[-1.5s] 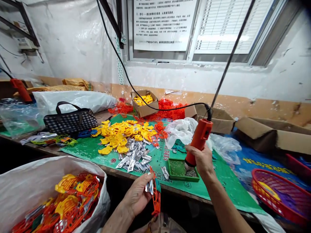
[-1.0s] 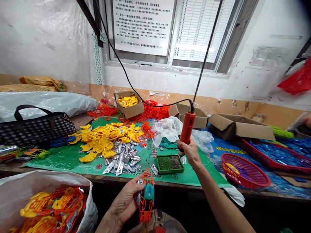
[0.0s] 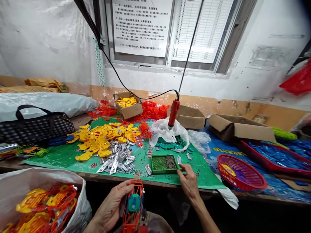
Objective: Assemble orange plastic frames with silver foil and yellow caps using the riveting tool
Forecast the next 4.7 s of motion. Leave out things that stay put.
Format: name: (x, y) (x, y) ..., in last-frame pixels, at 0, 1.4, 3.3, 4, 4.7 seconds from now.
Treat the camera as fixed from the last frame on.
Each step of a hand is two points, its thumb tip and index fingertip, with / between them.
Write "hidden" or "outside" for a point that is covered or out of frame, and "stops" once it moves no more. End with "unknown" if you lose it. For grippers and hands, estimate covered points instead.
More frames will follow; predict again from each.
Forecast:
orange frame with teal canopy and silver trim: (133, 207) (131, 190) (112, 199) (122, 196) (136, 170)
yellow plastic cap: hidden hidden hidden (129, 178) (138, 167)
left hand: (137, 185)/(138, 182) (130, 173)/(133, 171) (110, 182)/(116, 181) (124, 179)/(128, 172) (138, 174)/(141, 161)
right hand: (178, 168)/(177, 166) (168, 169)/(165, 165) unknown

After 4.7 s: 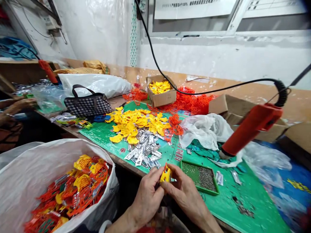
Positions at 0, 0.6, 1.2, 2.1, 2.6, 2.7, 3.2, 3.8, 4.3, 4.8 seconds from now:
orange electric screwdriver: (250, 130) (250, 130) (250, 130) (250, 130) (250, 130) (250, 130) (250, 130) (250, 130) (231, 119) (224, 137)
orange frame with teal canopy and silver trim: (163, 179) (166, 169) (172, 170) (171, 169) (171, 190) (168, 196) (167, 203) (169, 198) (167, 203) (172, 205)
yellow plastic cap: (166, 175) (176, 175) (188, 175) (186, 171) (174, 170) (173, 171) (173, 180) (173, 174) (171, 177) (175, 179)
left hand: (165, 184)/(171, 168) (165, 180)/(178, 163) (179, 185)/(194, 169) (179, 185)/(190, 170) (176, 179)/(180, 182) (174, 173)/(177, 176) (173, 175)/(173, 179) (177, 176)/(178, 182) (174, 179)/(175, 183) (178, 180)/(180, 185)
right hand: (163, 182)/(162, 166) (170, 185)/(171, 163) (190, 190)/(187, 164) (183, 185)/(186, 162) (177, 168)/(169, 159) (174, 170)/(168, 159) (174, 179)/(169, 167) (241, 150)/(262, 142) (211, 126)/(217, 120) (200, 145)/(204, 144)

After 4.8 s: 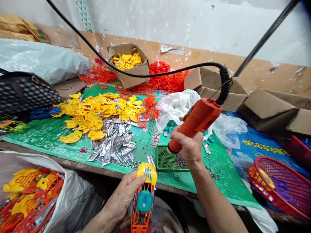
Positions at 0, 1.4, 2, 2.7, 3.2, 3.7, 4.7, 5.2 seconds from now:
orange electric screwdriver: (193, 125) (206, 124) (184, 145) (177, 146) (167, 147) (202, 139) (192, 130) (201, 136)
orange frame with teal canopy and silver trim: (143, 205) (145, 210) (140, 222) (141, 224) (142, 224) (141, 217) stops
yellow plastic cap: (147, 173) (148, 178) (142, 185) (142, 187) (142, 186) (143, 182) stops
left hand: (150, 174)/(154, 177) (150, 179)/(153, 184) (146, 184)/(149, 188) (147, 188)/(149, 190) (147, 187)/(148, 193) (146, 183)/(149, 188) (149, 183)/(151, 189) (146, 182)/(149, 187)
right hand: (172, 131)/(177, 129) (179, 135)/(185, 126) (151, 162)/(159, 137) (145, 164)/(149, 165) (140, 164)/(145, 161) (158, 154)/(163, 151) (169, 139)/(172, 138) (173, 148)/(179, 130)

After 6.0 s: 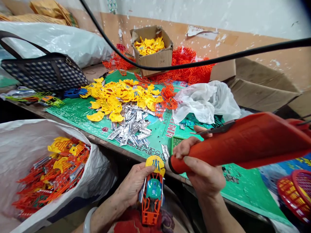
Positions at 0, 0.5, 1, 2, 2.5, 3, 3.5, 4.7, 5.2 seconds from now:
orange electric screwdriver: hidden hidden hidden (235, 123) (234, 125) hidden hidden hidden (229, 104)
orange frame with teal canopy and silver trim: (153, 194) (153, 194) (152, 194) (157, 194) (158, 193) (157, 193) (157, 194) (152, 192) (143, 171)
yellow plastic cap: (155, 165) (155, 165) (155, 164) (162, 165) (162, 164) (163, 164) (163, 165) (160, 163) (149, 148)
left hand: (160, 167)/(161, 171) (160, 167)/(160, 170) (159, 166)/(160, 168) (164, 170)/(168, 174) (162, 166)/(165, 173) (161, 163)/(164, 167) (160, 164)/(165, 166) (153, 162)/(154, 166) (141, 142)/(146, 147)
right hand: (184, 158)/(198, 132) (182, 158)/(196, 131) (176, 160)/(191, 136) (194, 132)/(198, 132) (192, 131)/(197, 132) (194, 154)/(211, 124) (182, 154)/(197, 127) (203, 141)/(220, 118) (183, 131)/(196, 113)

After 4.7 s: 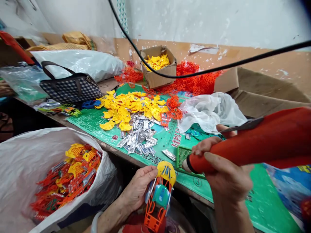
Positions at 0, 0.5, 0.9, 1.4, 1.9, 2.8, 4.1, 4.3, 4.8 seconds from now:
orange electric screwdriver: (253, 144) (220, 128) (163, 115) hidden (161, 92) (285, 66) stops
orange frame with teal canopy and silver trim: (159, 201) (150, 179) (146, 178) (57, 174) hidden hidden hidden hidden hidden
yellow plastic cap: (166, 172) (155, 156) (153, 152) (54, 147) hidden hidden hidden hidden hidden
orange plastic lattice frame: hidden hidden hidden hidden hidden (158, 111) (159, 164) (164, 161) (158, 144)
teal plastic canopy: hidden hidden hidden hidden hidden (194, 129) (167, 147) (165, 145) (163, 140)
left hand: (160, 171)/(160, 175) (148, 150)/(153, 155) (152, 154)/(152, 155) (51, 152)/(60, 147) (126, 149)/(128, 143) (162, 116)/(162, 118) (161, 142)/(167, 144) (165, 144)/(167, 140) (159, 137)/(160, 133)
right hand: (205, 151)/(219, 131) (187, 142)/(199, 125) unknown

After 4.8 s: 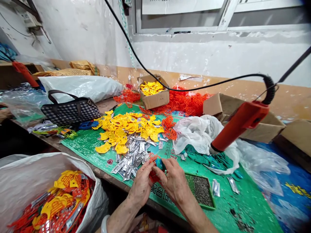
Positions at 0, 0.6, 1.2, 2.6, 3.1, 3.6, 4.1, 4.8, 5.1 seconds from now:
orange plastic lattice frame: (155, 170) (153, 171) (153, 170) (155, 176) (156, 177) (156, 175) (155, 176) (159, 179) (159, 179)
teal plastic canopy: (160, 164) (166, 169) (159, 172) (159, 179) (158, 178) (158, 178) (159, 179) (163, 182) (168, 181)
left hand: (156, 163)/(157, 158) (153, 163)/(154, 159) (154, 163)/(155, 159) (159, 175)/(159, 165) (158, 173)/(156, 163) (158, 173)/(156, 163) (159, 174)/(155, 163) (158, 171)/(160, 167) (157, 171)/(159, 166)
right hand: (155, 167)/(158, 166) (165, 174)/(163, 163) (160, 178)/(158, 161) (160, 184)/(164, 163) (158, 186)/(164, 170) (160, 185)/(162, 173) (159, 186)/(162, 175) (161, 186)/(164, 175) (165, 186)/(170, 175)

